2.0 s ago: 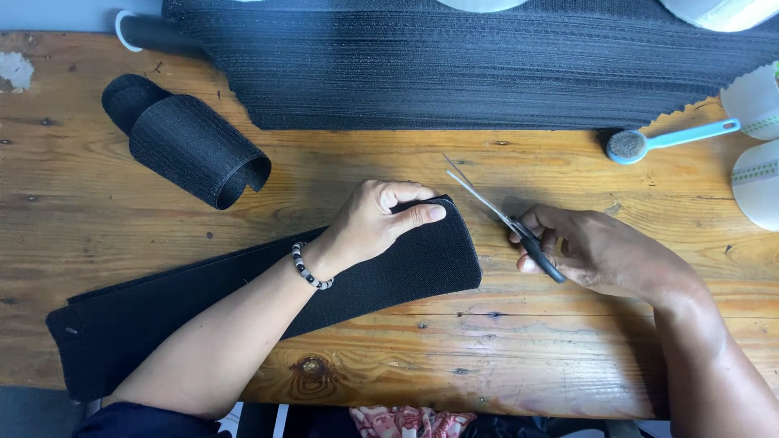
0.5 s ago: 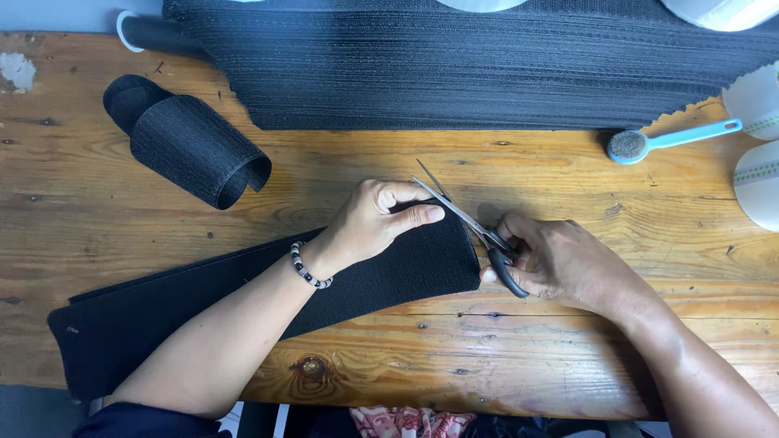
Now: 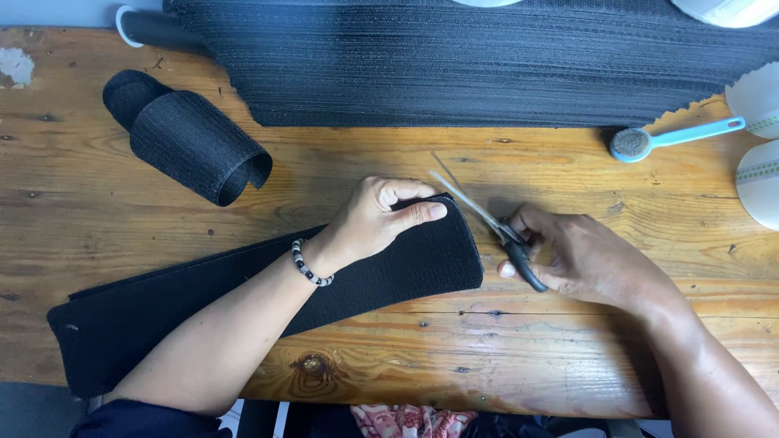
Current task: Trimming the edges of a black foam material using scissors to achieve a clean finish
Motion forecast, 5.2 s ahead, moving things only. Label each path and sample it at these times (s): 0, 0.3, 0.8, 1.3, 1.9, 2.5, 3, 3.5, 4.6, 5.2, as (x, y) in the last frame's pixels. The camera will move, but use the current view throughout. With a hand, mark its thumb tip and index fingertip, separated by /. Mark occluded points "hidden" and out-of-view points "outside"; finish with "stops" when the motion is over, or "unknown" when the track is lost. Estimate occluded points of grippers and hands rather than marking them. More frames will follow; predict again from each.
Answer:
black-handled scissors: (497, 227) (483, 227) (479, 230) (478, 230) (479, 229) (479, 229) stops
left hand: (442, 213)/(445, 210) (443, 214)/(449, 208) (442, 213)/(448, 209) (445, 215)/(450, 210) (447, 210)/(449, 215) (446, 209)/(448, 214) (451, 213)/(447, 222) (446, 219)/(452, 215) (450, 225)/(453, 221) (449, 229)/(456, 222)
right hand: (499, 275)/(518, 250) (501, 273)/(520, 255) (490, 277)/(514, 259) (483, 282)/(511, 258) (481, 281)/(512, 257) (483, 281)/(511, 258) (479, 282)/(510, 256) (484, 280)/(517, 257) (501, 272)/(528, 246) (511, 264)/(533, 243)

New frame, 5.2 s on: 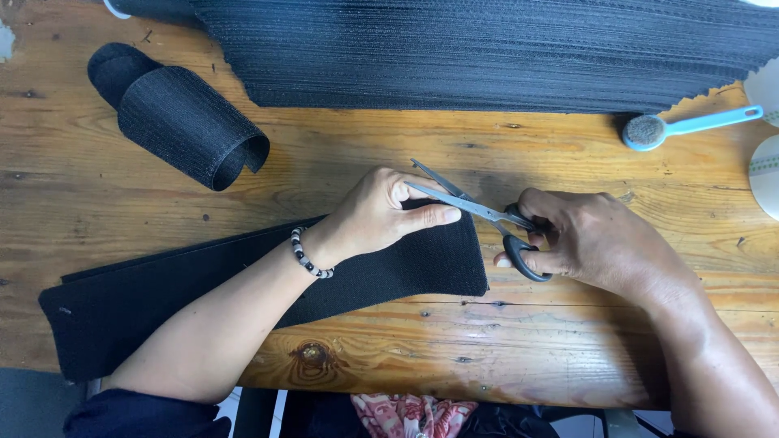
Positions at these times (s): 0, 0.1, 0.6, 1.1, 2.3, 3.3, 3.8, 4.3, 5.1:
long black foam strips with cut-out logo: (264, 280) (264, 280) (264, 280) (265, 279) (266, 282) (338, 310) (335, 320) (332, 296) (332, 298)
black-handled scissors: (492, 215) (492, 216) (491, 215) (543, 180) (560, 158) stops
left hand: (456, 217)/(463, 210) (457, 219)/(463, 213) (456, 219)/(463, 210) (454, 214)/(459, 208) (455, 202)/(464, 200) (443, 191)/(442, 197) (434, 219)/(412, 227) (405, 199)/(403, 193) (407, 198)/(409, 189)
right hand: (516, 254)/(540, 233) (517, 258)/(544, 235) (518, 258)/(538, 231) (552, 215)/(579, 200) (468, 258)/(488, 276) (477, 228)/(494, 248) (447, 215)/(461, 229) (445, 216)/(451, 224) (444, 205)/(451, 226)

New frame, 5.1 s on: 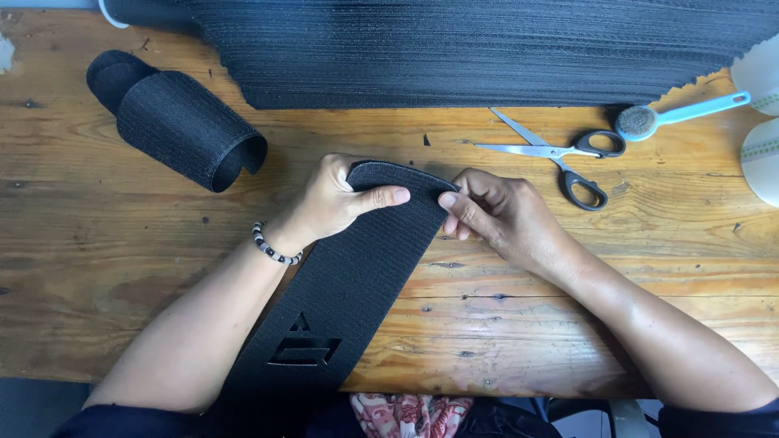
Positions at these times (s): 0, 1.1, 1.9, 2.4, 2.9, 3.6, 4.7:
left hand: (406, 193)/(407, 185) (403, 194)/(406, 185) (403, 196)/(406, 188) (409, 193)/(404, 193) (410, 193)/(409, 189) (401, 189)/(393, 191) (424, 216)/(413, 218)
right hand: (442, 199)/(450, 219) (452, 217)/(445, 202) (456, 209)/(460, 211) (451, 214)/(452, 213) (464, 203)/(462, 214) (579, 169)/(601, 130) (406, 194)/(408, 188)

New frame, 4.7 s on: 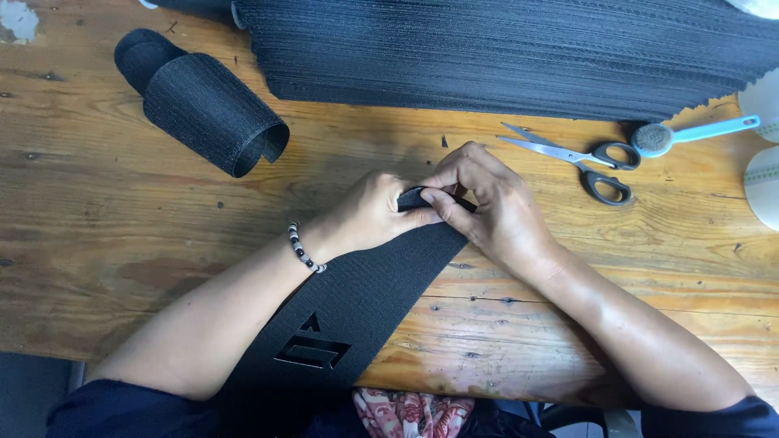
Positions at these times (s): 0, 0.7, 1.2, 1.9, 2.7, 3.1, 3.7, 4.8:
long black foam strips with cut-out logo: (347, 301) (348, 301) (348, 293) (348, 286) (347, 283) (345, 279) (345, 279) (345, 294)
black-handled scissors: (573, 157) (573, 157) (573, 157) (584, 157) (580, 160) (533, 175) (492, 212) (551, 184)
left hand: (441, 216)/(429, 217) (434, 211)/(422, 219) (435, 202)/(443, 186) (427, 193)/(424, 187) (423, 186)/(427, 178) (415, 176)/(415, 169) (419, 171)/(421, 165) (431, 210)/(443, 194)
right hand: (427, 192)/(430, 186) (428, 190)/(429, 185) (493, 180)/(486, 155) (600, 192)/(617, 167) (605, 191)/(626, 174) (544, 220)/(539, 200) (490, 255)/(503, 243) (576, 215)/(605, 188)

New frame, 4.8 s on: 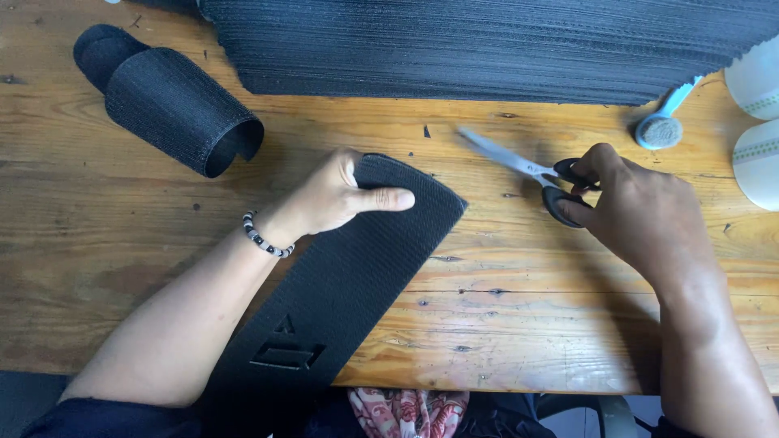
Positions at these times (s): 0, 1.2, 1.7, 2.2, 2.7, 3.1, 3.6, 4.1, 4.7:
long black foam strips with cut-out logo: (325, 294) (331, 304) (332, 304) (334, 303) (336, 304) (335, 304) (334, 303) (327, 285) (324, 278)
black-handled scissors: (536, 172) (534, 188) stops
left hand: (410, 204)/(422, 187) (423, 222)/(433, 186) (422, 226)/(431, 184) (427, 223)/(435, 181) (435, 223)/(437, 192) (433, 223)/(435, 197) (427, 221)/(426, 199) (407, 191)/(399, 191) (399, 180)/(398, 176)
right hand: (562, 202)/(589, 173) (469, 250)/(469, 230) (467, 242)/(468, 244) (469, 242)/(473, 244) (474, 235)/(477, 241) (474, 234)/(477, 242) (474, 236)/(479, 237) (547, 190)/(568, 174) (551, 226)/(588, 194)

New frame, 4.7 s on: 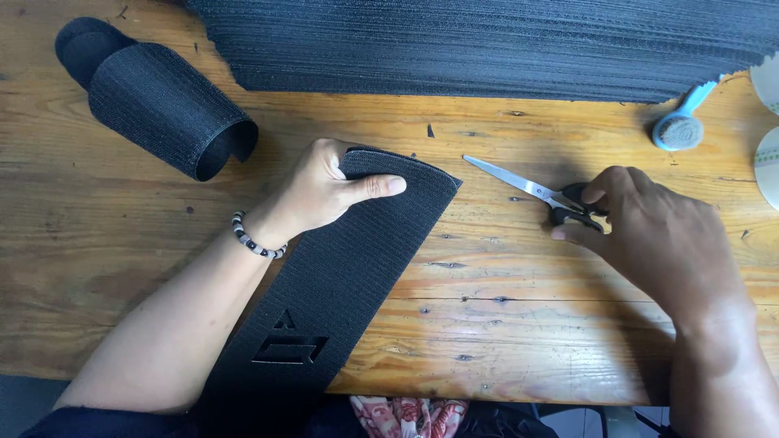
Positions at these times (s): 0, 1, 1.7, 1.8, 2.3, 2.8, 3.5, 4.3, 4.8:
black-handled scissors: (539, 192) (505, 191) (476, 219) stops
left hand: (402, 187)/(401, 181) (396, 179)/(400, 164) (399, 182)/(403, 172) (400, 182)/(406, 172) (404, 183)/(407, 175) (407, 179)/(409, 172) stops
right hand: (562, 233)/(603, 199) (532, 235)/(517, 230) (479, 268)/(490, 258) (480, 264)/(492, 255) (477, 266)/(492, 253) (466, 261)/(488, 248) (476, 259)/(491, 248) (462, 266)/(495, 243) (466, 267)/(498, 244)

